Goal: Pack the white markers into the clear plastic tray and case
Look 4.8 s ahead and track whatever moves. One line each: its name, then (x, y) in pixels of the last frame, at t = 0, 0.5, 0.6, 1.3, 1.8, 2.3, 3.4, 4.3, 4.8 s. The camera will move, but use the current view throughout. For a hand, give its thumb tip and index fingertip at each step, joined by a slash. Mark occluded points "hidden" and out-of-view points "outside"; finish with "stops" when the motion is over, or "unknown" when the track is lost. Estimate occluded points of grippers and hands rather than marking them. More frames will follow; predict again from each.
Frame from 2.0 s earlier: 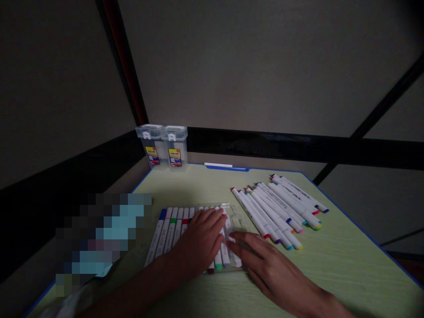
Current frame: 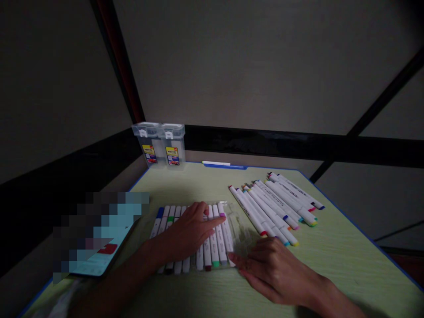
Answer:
left hand: (211, 230)/(226, 218) (212, 230)/(227, 218) (211, 230)/(227, 219) (212, 231)/(227, 219) (212, 231)/(226, 219) (213, 233)/(226, 219) (213, 231)/(220, 210) (214, 232)/(222, 215) (216, 230)/(227, 216)
right hand: (242, 269)/(238, 269) (242, 268)/(232, 265) (241, 269)/(230, 264) (240, 269)/(235, 269) (238, 267)/(237, 271) (236, 268)/(244, 277) (237, 265)/(242, 274) (236, 267)/(240, 273) (236, 268)/(236, 270)

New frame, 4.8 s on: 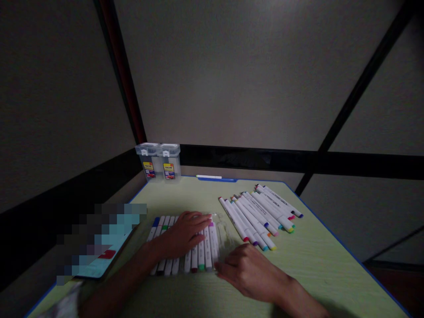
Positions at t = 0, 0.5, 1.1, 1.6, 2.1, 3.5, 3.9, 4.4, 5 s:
white marker with lime green cap: (209, 177) (209, 177) (209, 177) (209, 177) (210, 178) (220, 183) (207, 218) (206, 225) (207, 228)
left hand: (204, 237)/(214, 224) (211, 217)/(209, 225) (212, 192)/(212, 188) (211, 185)/(209, 178) (214, 186)/(209, 176) (215, 193)/(219, 189) (212, 223)/(209, 221) (212, 235)/(210, 225) (214, 245)/(205, 205)
right hand: (219, 270)/(221, 273) (220, 271)/(226, 276) (219, 271)/(222, 274) (217, 275)/(222, 276) (217, 273)/(222, 278) (218, 268)/(220, 273) (219, 270)/(218, 272) (218, 264)/(220, 272) (215, 265)/(206, 261)

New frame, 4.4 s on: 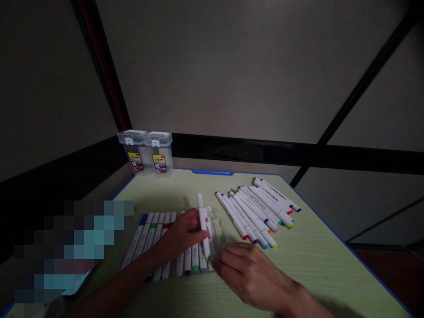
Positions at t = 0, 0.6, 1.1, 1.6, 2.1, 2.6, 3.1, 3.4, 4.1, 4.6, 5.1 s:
white marker with lime green cap: (203, 227) (205, 230) (205, 232) (205, 234) (208, 236) (210, 237) (213, 238) (213, 238) (213, 241) stops
left hand: (209, 236)/(207, 224) (212, 246)/(200, 201) (211, 237)/(204, 205) (209, 235)/(203, 206) (207, 235)/(206, 211) (208, 235)/(210, 211) (205, 229)/(216, 216) (205, 230)/(217, 218) (203, 233)/(217, 223) (201, 231)/(214, 213) (202, 226)/(214, 212)
right hand: (217, 269)/(219, 277) (214, 270)/(203, 265) (214, 274)/(205, 270) (213, 274)/(209, 271) (211, 278)/(210, 273) (212, 277)/(209, 271) (211, 277)/(211, 274) (211, 277)/(212, 274) (216, 267)/(221, 267) (211, 291)/(225, 276) (210, 285)/(224, 276)

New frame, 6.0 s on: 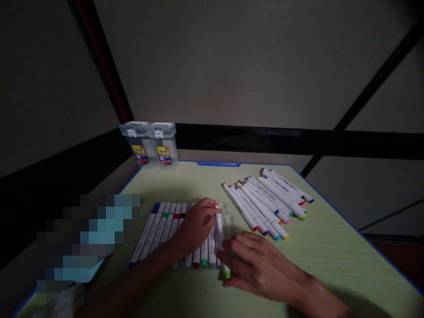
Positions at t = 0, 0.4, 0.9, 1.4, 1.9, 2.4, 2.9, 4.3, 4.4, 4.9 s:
left hand: (212, 217)/(225, 215) (215, 218)/(228, 211) (214, 217)/(229, 211) (211, 219)/(227, 211) (211, 219)/(227, 211) (211, 220)/(226, 213) (212, 226)/(225, 218) (211, 229)/(216, 206) stops
right hand: (221, 285)/(219, 259) (221, 278)/(220, 260) (226, 272)/(218, 258) (242, 276)/(223, 256) (238, 267)/(224, 254) (234, 273)/(225, 258) (231, 270)/(227, 258) (229, 264)/(226, 255) stops

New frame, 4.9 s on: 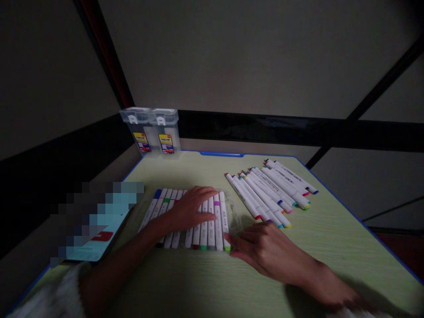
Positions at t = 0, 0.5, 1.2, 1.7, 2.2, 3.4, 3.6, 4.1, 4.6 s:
white marker with lime green cap: (225, 221) (225, 220) (225, 221) (236, 213) (242, 214) stops
clear plastic tray of markers: (188, 219) (188, 219) (190, 219) (199, 223) (209, 230) (205, 232) stops
white marker with pink cap: (156, 212) (156, 212) (156, 212) (156, 212) (156, 212) (156, 212) (156, 212) (156, 212) (162, 248)
white marker with purple band: (218, 221) (218, 221) (218, 221) (230, 216) (237, 216) stops
left hand: (214, 217)/(219, 195) (218, 226)/(221, 197) (206, 207)/(209, 188) (200, 202)/(201, 192) (194, 197)/(197, 200) (177, 204)/(170, 214) (178, 202)/(172, 210) stops
right hand: (231, 251)/(227, 242) (233, 251)/(223, 244) (232, 251)/(241, 252) (238, 245)/(253, 243) (249, 224)/(262, 237) (187, 288)/(207, 284) (187, 279)/(205, 282) (186, 278)/(202, 278) (185, 279)/(192, 268)

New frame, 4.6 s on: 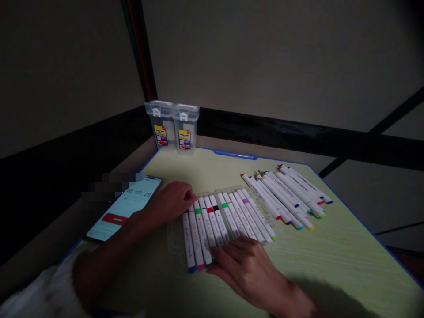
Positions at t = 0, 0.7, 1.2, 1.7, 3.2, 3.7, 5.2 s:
white marker with pink cap: (196, 236) (207, 225) (215, 223) (215, 222) (221, 227) stops
left hand: (195, 197)/(188, 202) (203, 190)/(198, 195) (204, 192)/(205, 198) (203, 191)/(209, 193) (219, 191)/(221, 202) (219, 194)/(223, 201) (223, 190)/(222, 191)
right hand: (208, 269)/(210, 259) (213, 267)/(212, 258) (219, 256)/(219, 260) (218, 259)/(219, 260) (220, 263)/(224, 275) (223, 261)/(224, 273) (219, 265)/(227, 277)

